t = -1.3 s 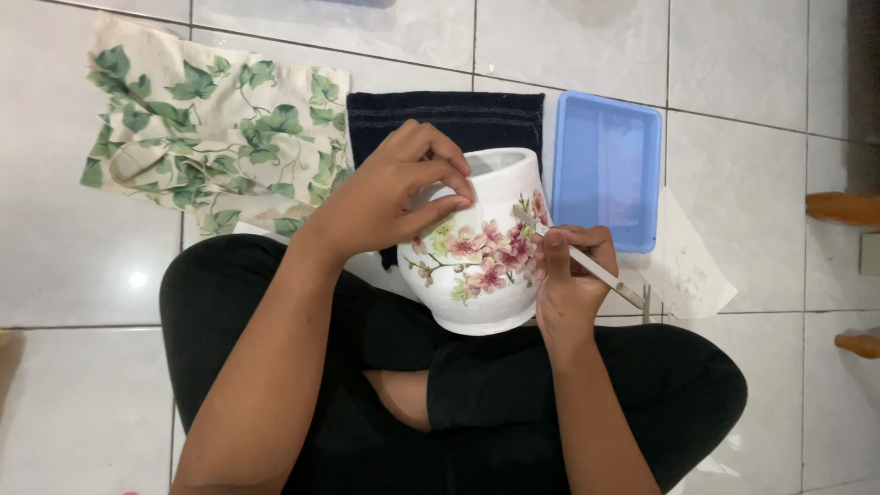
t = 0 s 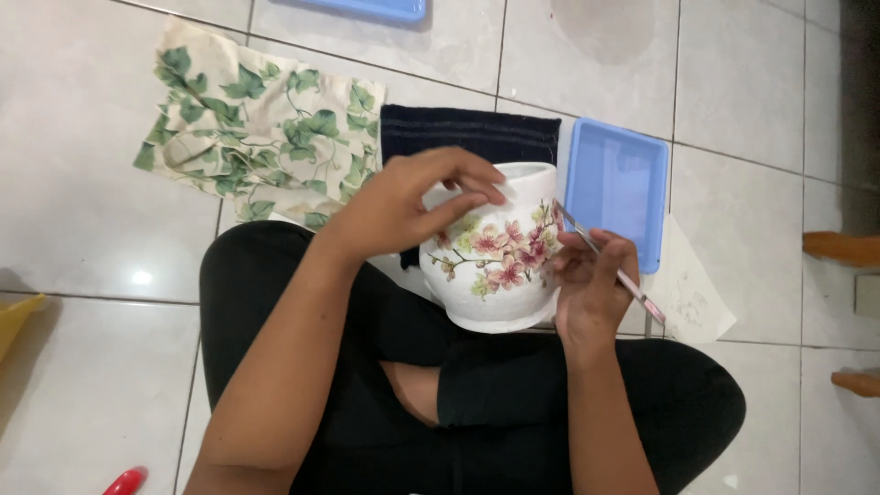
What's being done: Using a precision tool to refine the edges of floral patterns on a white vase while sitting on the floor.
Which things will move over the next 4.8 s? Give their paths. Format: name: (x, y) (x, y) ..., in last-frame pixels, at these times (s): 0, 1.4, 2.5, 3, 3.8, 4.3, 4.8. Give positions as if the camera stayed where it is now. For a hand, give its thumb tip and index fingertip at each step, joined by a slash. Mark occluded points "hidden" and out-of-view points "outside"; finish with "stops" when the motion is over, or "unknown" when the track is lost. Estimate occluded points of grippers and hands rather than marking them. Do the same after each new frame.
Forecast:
white vase with pink flower pattern: (492, 247) (542, 288) (516, 276) (524, 277) (520, 227) (517, 227) (495, 235)
slim metal craft knife: (610, 265) (761, 370) (730, 327) (812, 314) (589, 274) (588, 255) (574, 250)
left hand: (483, 203)/(497, 178) (536, 372)/(530, 281) (489, 358)/(512, 259) (493, 361)/(486, 244) (455, 299)/(413, 208) (437, 237)/(405, 224) (513, 311)/(423, 220)
right hand: (617, 242)/(600, 233) (723, 319)/(726, 328) (697, 317)/(702, 326) (779, 307)/(788, 311) (548, 318)/(588, 220) (556, 278)/(582, 222) (533, 294)/(560, 217)

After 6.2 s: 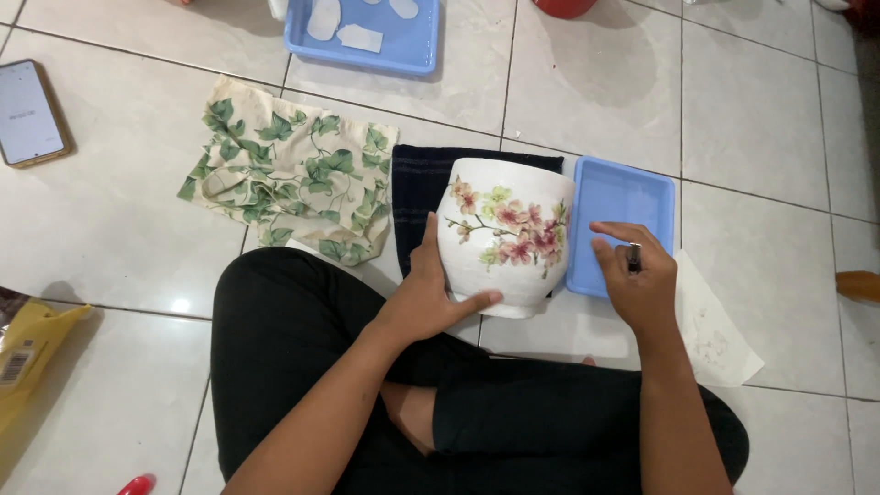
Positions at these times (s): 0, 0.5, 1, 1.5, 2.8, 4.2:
white vase with pink flower pattern: (505, 235) (522, 234) (528, 226) (539, 237) (543, 237) (542, 229)
slim metal craft knife: (634, 258) (561, 256) (536, 274) (629, 244) (731, 325) (582, 365)
left hand: (497, 296)/(428, 213) (500, 286)/(447, 214) (508, 296)/(487, 219) (509, 318)/(530, 256) (501, 317)/(517, 242) (477, 291)/(470, 227)
right hand: (594, 236)/(592, 228) (520, 263)/(525, 225) (523, 284)/(520, 246) (626, 242)/(622, 260) (737, 293)/(719, 313) (662, 200)/(672, 205)

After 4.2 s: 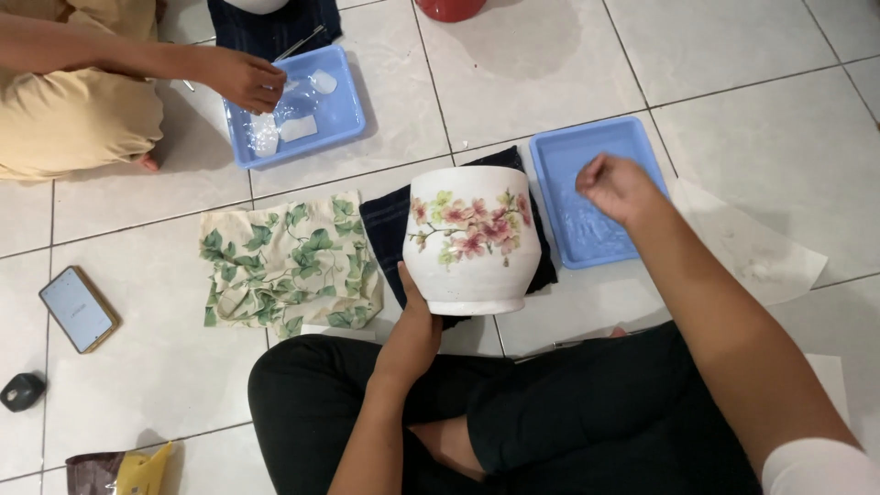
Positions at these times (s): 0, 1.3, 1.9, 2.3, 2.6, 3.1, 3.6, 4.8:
white vase with pink flower pattern: (470, 239) (451, 251) (438, 258) (443, 254) (428, 263) (408, 270) (409, 267) (409, 263)
dark folded denim cloth: (433, 206) (406, 244) (398, 239) (389, 243) (423, 219) stops
left hand: (435, 318)/(401, 265) (408, 273)/(386, 272) (401, 295)/(383, 278) (383, 291)/(365, 266) (380, 262)/(361, 232) (385, 263)/(363, 232) (400, 267)/(353, 223) (424, 271)/(352, 227)
right hand: (595, 160)/(602, 162) (480, 226)/(471, 216) (465, 228)/(466, 216) (467, 243)/(461, 215) (464, 303)/(440, 228) (458, 332)/(415, 248) (543, 326)/(546, 329) (549, 354)/(556, 349)

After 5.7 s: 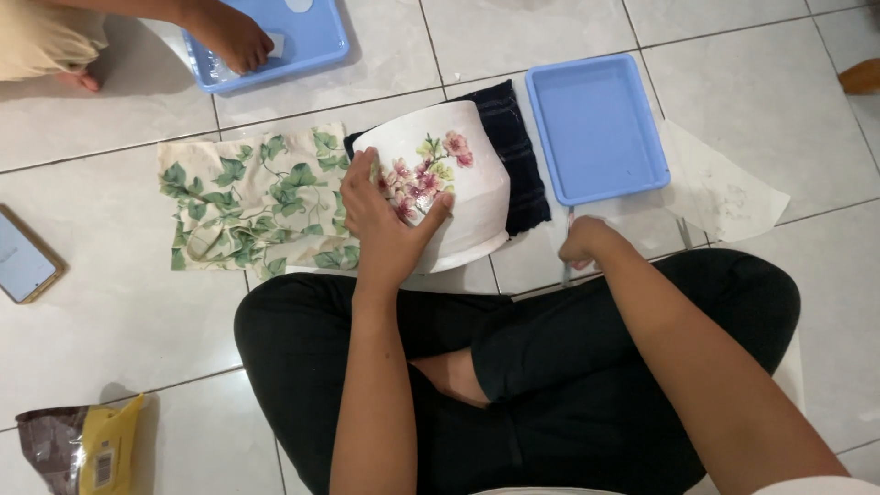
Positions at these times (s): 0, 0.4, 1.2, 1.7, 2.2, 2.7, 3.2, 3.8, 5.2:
slim metal craft knife: (568, 250) (555, 238) (700, 152) (558, 147) (552, 149) (540, 178) (535, 211) (525, 193) (499, 223)
left hand: (451, 196)/(373, 150) (453, 200)/(375, 153) (460, 208)/(380, 160) (465, 206)/(386, 155) (466, 206)/(387, 154) (453, 193)/(387, 147) (457, 190)/(393, 138) stops
right hand: (568, 259)/(572, 257) (563, 250)/(547, 236) (652, 294)/(692, 148) (581, 141)/(562, 157) (567, 147)/(531, 167) (522, 181)/(540, 183) (490, 195)/(500, 193) (507, 183)/(501, 187) (482, 216)/(488, 204)

